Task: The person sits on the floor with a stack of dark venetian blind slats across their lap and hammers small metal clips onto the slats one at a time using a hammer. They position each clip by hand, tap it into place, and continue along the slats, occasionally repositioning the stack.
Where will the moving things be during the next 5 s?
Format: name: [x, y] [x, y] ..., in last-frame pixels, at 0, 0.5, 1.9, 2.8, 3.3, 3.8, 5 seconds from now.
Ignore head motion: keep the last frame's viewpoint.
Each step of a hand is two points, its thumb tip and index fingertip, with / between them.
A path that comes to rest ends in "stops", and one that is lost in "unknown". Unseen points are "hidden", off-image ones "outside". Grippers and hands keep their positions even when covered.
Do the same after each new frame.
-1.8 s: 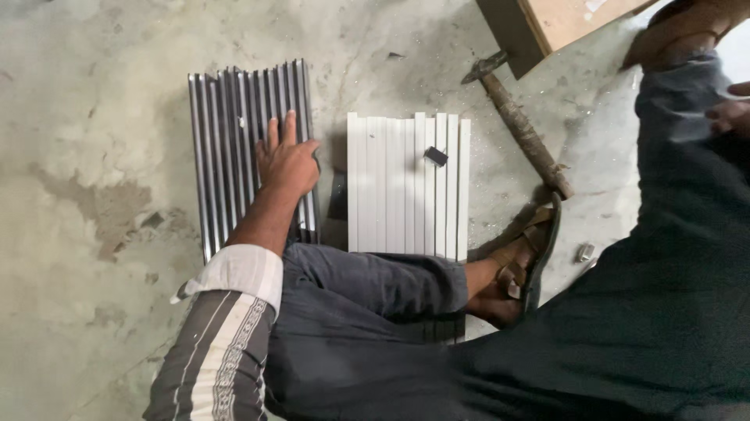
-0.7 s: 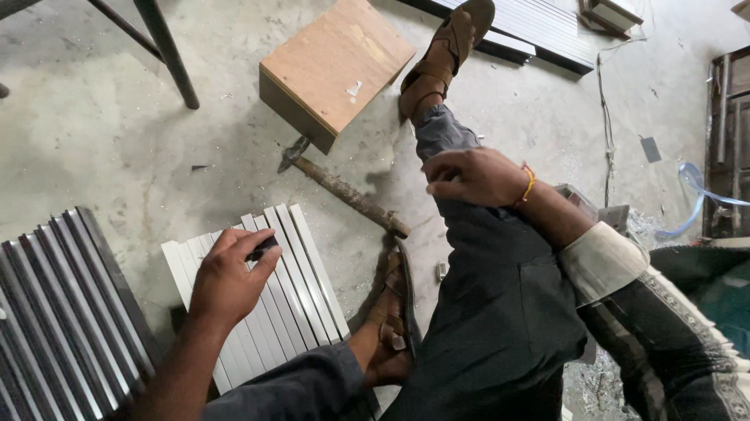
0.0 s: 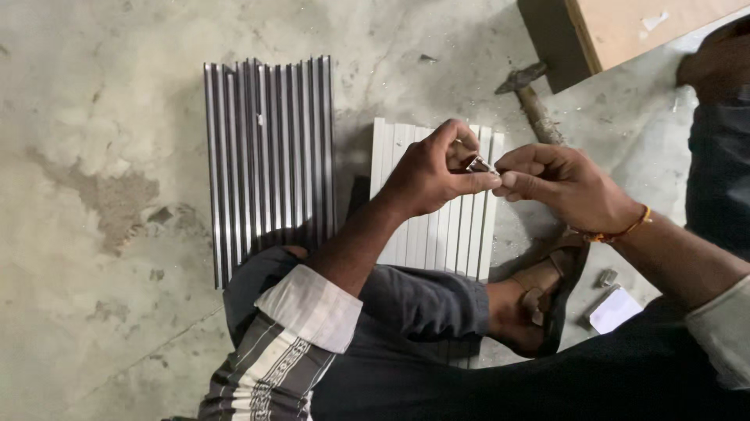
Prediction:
wooden-handled hammer: [538, 119] [538, 119] [550, 132] [547, 119] [521, 112] [478, 114] [441, 127]
small black and silver metal clip: [480, 167] [444, 121] [278, 121] [243, 73] [247, 76] stops
stack of dark slats: [271, 164] [271, 164] [314, 165] [315, 159] stops
single dark slat: [217, 175] [217, 175] [258, 178] [254, 159] stops
left hand: [494, 181]/[476, 152] [440, 139]/[428, 92] [288, 126]/[281, 120] [244, 84]/[239, 54] [254, 87]/[244, 64] [254, 89]/[245, 75] [252, 94]/[241, 81]
right hand: [511, 175]/[496, 170] [500, 144]/[487, 142] [559, 171]/[576, 149] [554, 159]/[574, 143] [537, 154]/[550, 134] [490, 152]/[482, 142] [458, 167]/[450, 158]

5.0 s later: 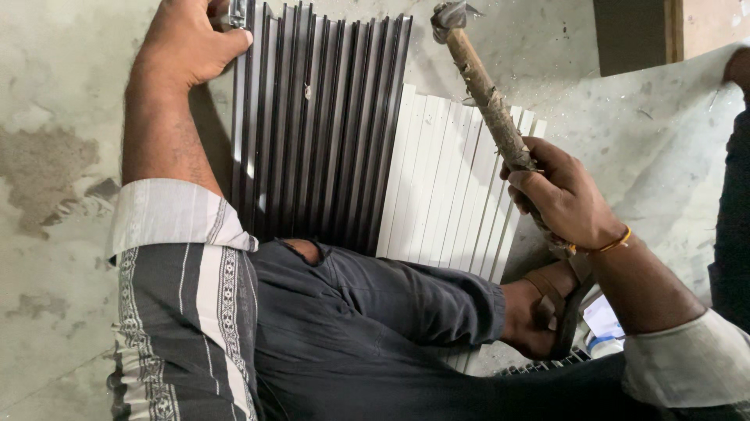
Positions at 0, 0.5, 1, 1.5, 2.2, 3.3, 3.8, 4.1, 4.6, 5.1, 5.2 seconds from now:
wooden-handled hammer: [499, 120] [450, 113] [322, 72] [330, 63] [426, 101] [425, 117] [384, 89] [368, 84] [345, 78] [321, 75] [335, 66]
small black and silver metal clip: [237, 13] [237, 15] [237, 18] [237, 20] [238, 14] [253, 19] stops
left hand: [242, 38]/[225, 16] [240, 38]/[221, 26] [245, 31]/outside [245, 34]/[226, 0] [246, 36]/[223, 10] [256, 41]/[233, 0] [251, 43]/[234, 4] [247, 44]/outside stops
right hand: [520, 178]/[506, 161] [461, 171]/[472, 140] [347, 120]/[355, 83] [345, 115]/[354, 83] [415, 142]/[427, 121] [419, 158]/[429, 140] [394, 145]/[402, 108] [377, 135]/[385, 93] [361, 135]/[369, 95] [352, 130]/[359, 90] [359, 127]/[367, 86]

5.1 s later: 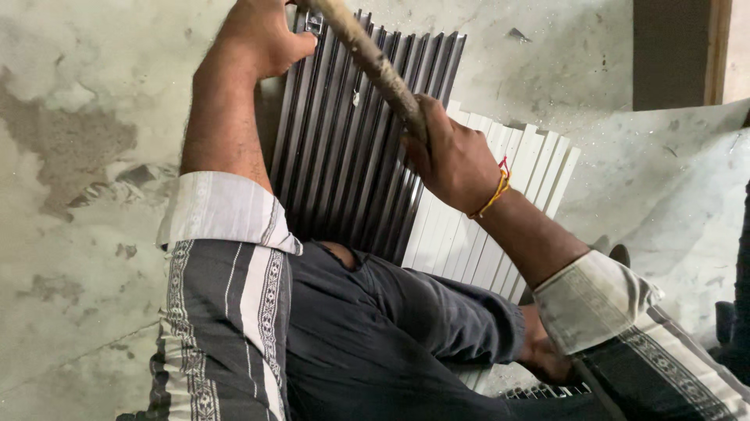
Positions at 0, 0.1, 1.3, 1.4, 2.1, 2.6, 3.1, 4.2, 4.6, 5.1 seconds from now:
wooden-handled hammer: [384, 78] [400, 71] [509, 133] [510, 132] [505, 133] [501, 134] [491, 134] [396, 104] [454, 122] [518, 146]
small black and silver metal clip: [313, 21] [313, 17] [313, 8] [327, 20] [333, 32] [332, 32] [331, 33] [324, 40] [326, 30] [340, 35]
left hand: [312, 39]/outside [312, 41]/outside [316, 32]/outside [322, 45]/outside [328, 59]/[336, 12] [328, 62]/[333, 13] [330, 62]/[333, 13] [325, 56]/[313, 4] [324, 55]/[329, 13] [331, 53]/[344, 11]
right hand: [408, 135]/[419, 97] [415, 133]/[428, 94] [496, 175]/[501, 154] [497, 176]/[501, 155] [494, 174]/[499, 153] [490, 174]/[496, 151] [480, 176]/[489, 152] [412, 157]/[428, 114] [456, 179]/[475, 143] [505, 195]/[517, 161]

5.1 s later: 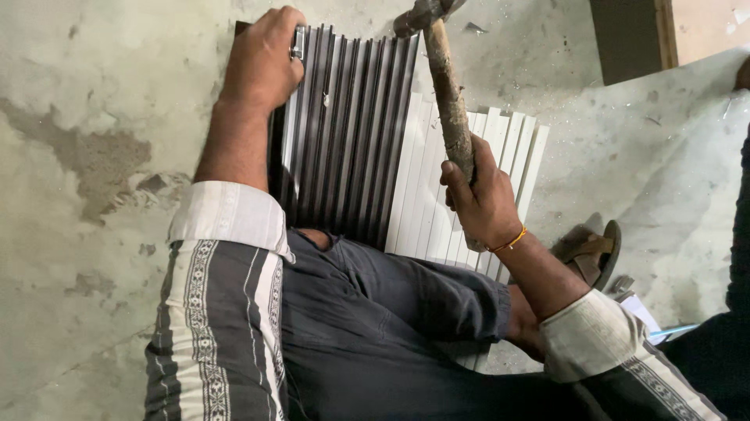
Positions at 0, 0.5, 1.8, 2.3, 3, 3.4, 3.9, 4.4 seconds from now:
wooden-handled hammer: [454, 119] [465, 124] [470, 122] [456, 127] [458, 125] [452, 125] [403, 108] [371, 91]
left hand: [293, 60]/[297, 23] [299, 67]/[298, 32] [307, 54]/[314, 16] [305, 62]/[305, 19] [311, 60]/[304, 18] [309, 61]/[299, 20] [309, 61]/[297, 30] [305, 60]/[297, 27]
right hand: [445, 164]/[460, 134] [457, 164]/[470, 137] [460, 163]/[472, 141] [447, 168]/[461, 146] [448, 167]/[462, 145] [443, 169]/[458, 144] [410, 155]/[422, 118] [385, 137]/[396, 100]

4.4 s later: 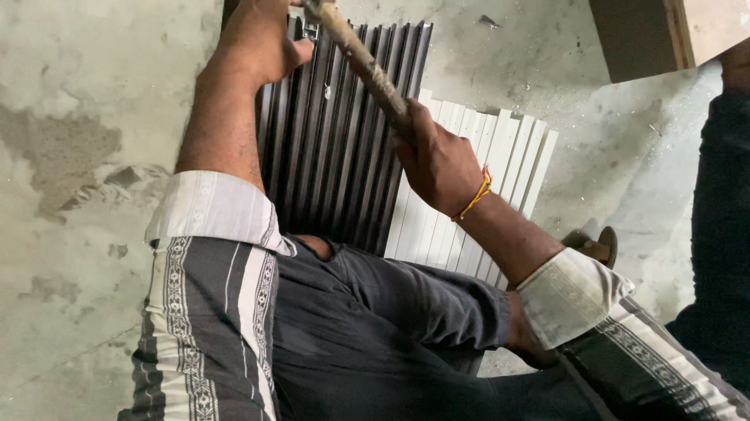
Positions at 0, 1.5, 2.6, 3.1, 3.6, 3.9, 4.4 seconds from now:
wooden-handled hammer: [382, 89] [453, 125] [443, 123] [399, 94] [386, 83] [435, 87] [457, 116]
small black and silver metal clip: [308, 28] [325, 16] [323, 19] [323, 23] [321, 25] [325, 20] [329, 18]
left hand: [304, 46]/[297, 8] [322, 36]/[317, 4] [318, 38]/[311, 11] [319, 39]/[306, 10] [323, 36]/[313, 0] [320, 38]/[316, 8] [331, 37]/outside
right hand: [395, 140]/[409, 101] [445, 175]/[461, 143] [437, 175]/[454, 141] [413, 149]/[428, 105] [406, 134]/[423, 89] [434, 141]/[455, 100] [449, 168]/[468, 134]

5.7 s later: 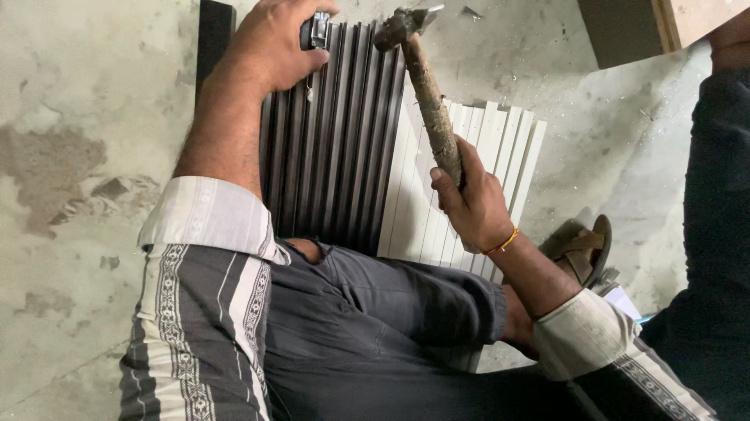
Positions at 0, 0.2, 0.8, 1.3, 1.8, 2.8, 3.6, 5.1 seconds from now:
wooden-handled hammer: [436, 119] [437, 121] [432, 123] [418, 116] [396, 93] [448, 111] [442, 114] [445, 108]
left hand: [325, 57]/[325, 3] [325, 56]/[323, 6] [326, 57]/[324, 10] [324, 55]/[315, 9] [324, 54]/[311, 9] [332, 42]/outside [333, 61]/[332, 13] [335, 59]/[335, 15]
right hand: [435, 173]/[454, 137] [434, 171]/[453, 136] [429, 174]/[448, 140] [421, 171]/[439, 131] [398, 155]/[417, 111] [436, 160]/[461, 125] [431, 165]/[454, 131] [440, 164]/[464, 123]

